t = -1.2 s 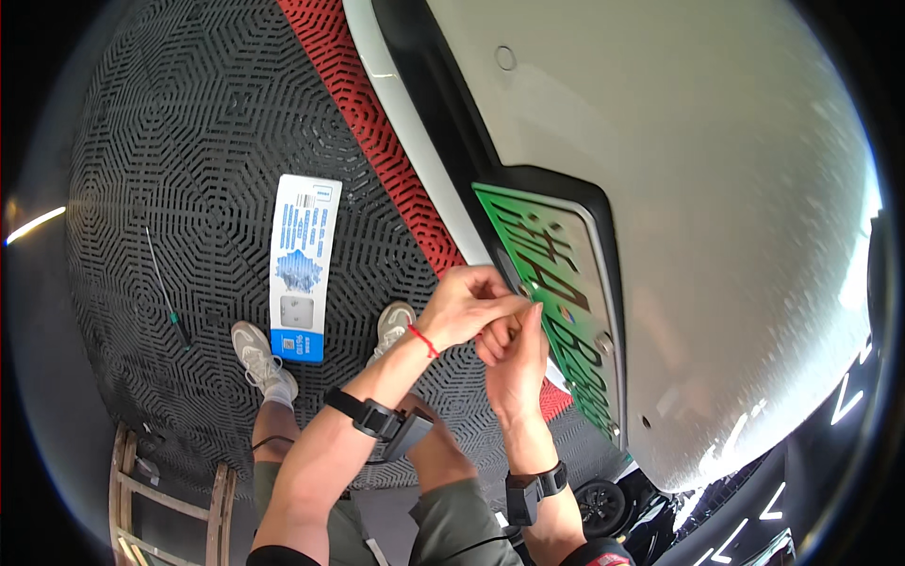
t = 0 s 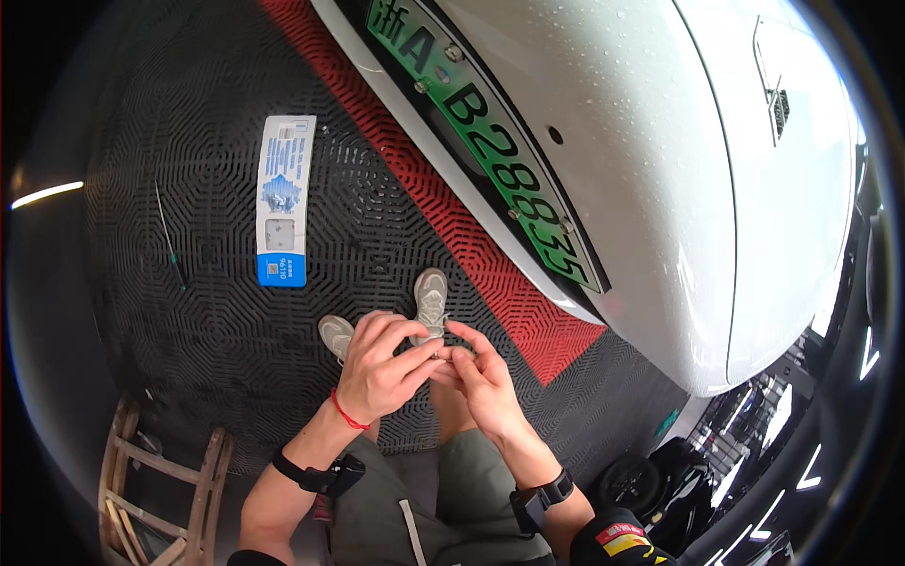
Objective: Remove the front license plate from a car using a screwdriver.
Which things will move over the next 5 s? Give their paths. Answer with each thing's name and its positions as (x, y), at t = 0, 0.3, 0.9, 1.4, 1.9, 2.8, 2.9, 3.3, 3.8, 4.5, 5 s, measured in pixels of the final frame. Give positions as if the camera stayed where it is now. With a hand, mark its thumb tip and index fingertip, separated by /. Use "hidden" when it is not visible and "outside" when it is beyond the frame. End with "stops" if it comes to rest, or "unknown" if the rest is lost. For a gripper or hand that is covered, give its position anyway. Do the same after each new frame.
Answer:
small silver screw cap: hidden (487, 320) (565, 227) (564, 229) (570, 229) (563, 224) stops
small silver screw cap: hidden hidden hidden hidden hidden hidden hidden (483, 268) (520, 211) (511, 210) (512, 211)
left hand: (433, 359)/(434, 344) (475, 330)/(479, 314) (549, 246)/(544, 225) (545, 243)/(531, 242) (543, 238)/(522, 236) (469, 327)/(475, 315) (468, 325)/(471, 315) (479, 285)/(479, 269) (530, 229)/(520, 216) (516, 231)/(508, 219) (522, 227)/(512, 217)
right hand: (458, 351)/(448, 325) (508, 324)/(496, 300) (529, 312)/(516, 298) (548, 268)/(531, 262) (547, 240)/(528, 260) (506, 281)/(463, 288) (502, 281)/(465, 288) (526, 266)/(502, 264) (516, 283)/(494, 280) (528, 272)/(506, 266) (529, 272)/(512, 262)

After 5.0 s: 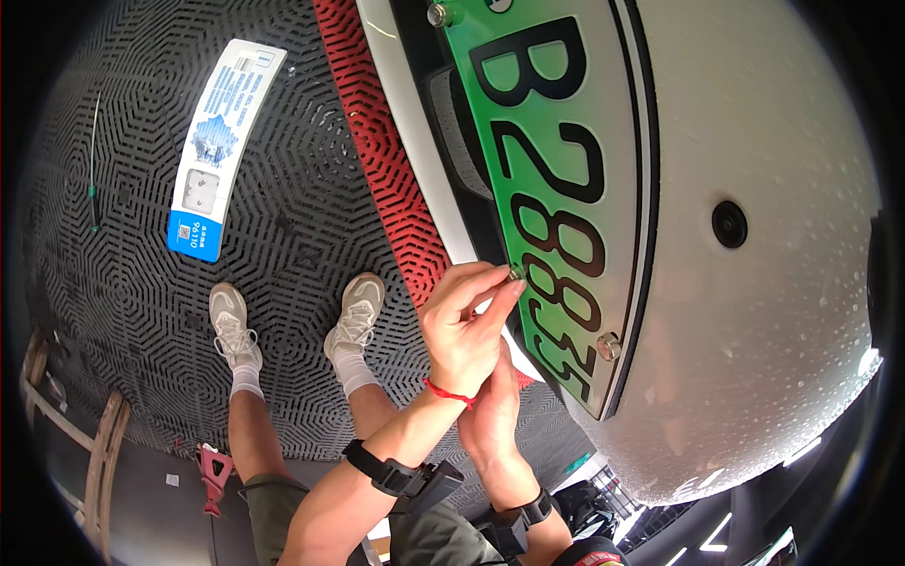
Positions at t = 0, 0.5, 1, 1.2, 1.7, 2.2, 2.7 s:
white and blue license plate package: (216, 149) (216, 149) (216, 149) (216, 149) (207, 147) (194, 188) (102, 250)
left hand: (512, 288)/(504, 270) (503, 282)/(484, 288) (517, 288)/(509, 285) (527, 284)/(500, 293) (233, 210)/(215, 198) (221, 274)/(209, 258) (141, 400)/(120, 377)
right hand: (501, 345)/(479, 319) (513, 279)/(481, 255) (523, 283)/(497, 258) (544, 282)/(507, 254) (285, 288)/(288, 282) (243, 278)/(270, 257) (155, 309)/(168, 289)

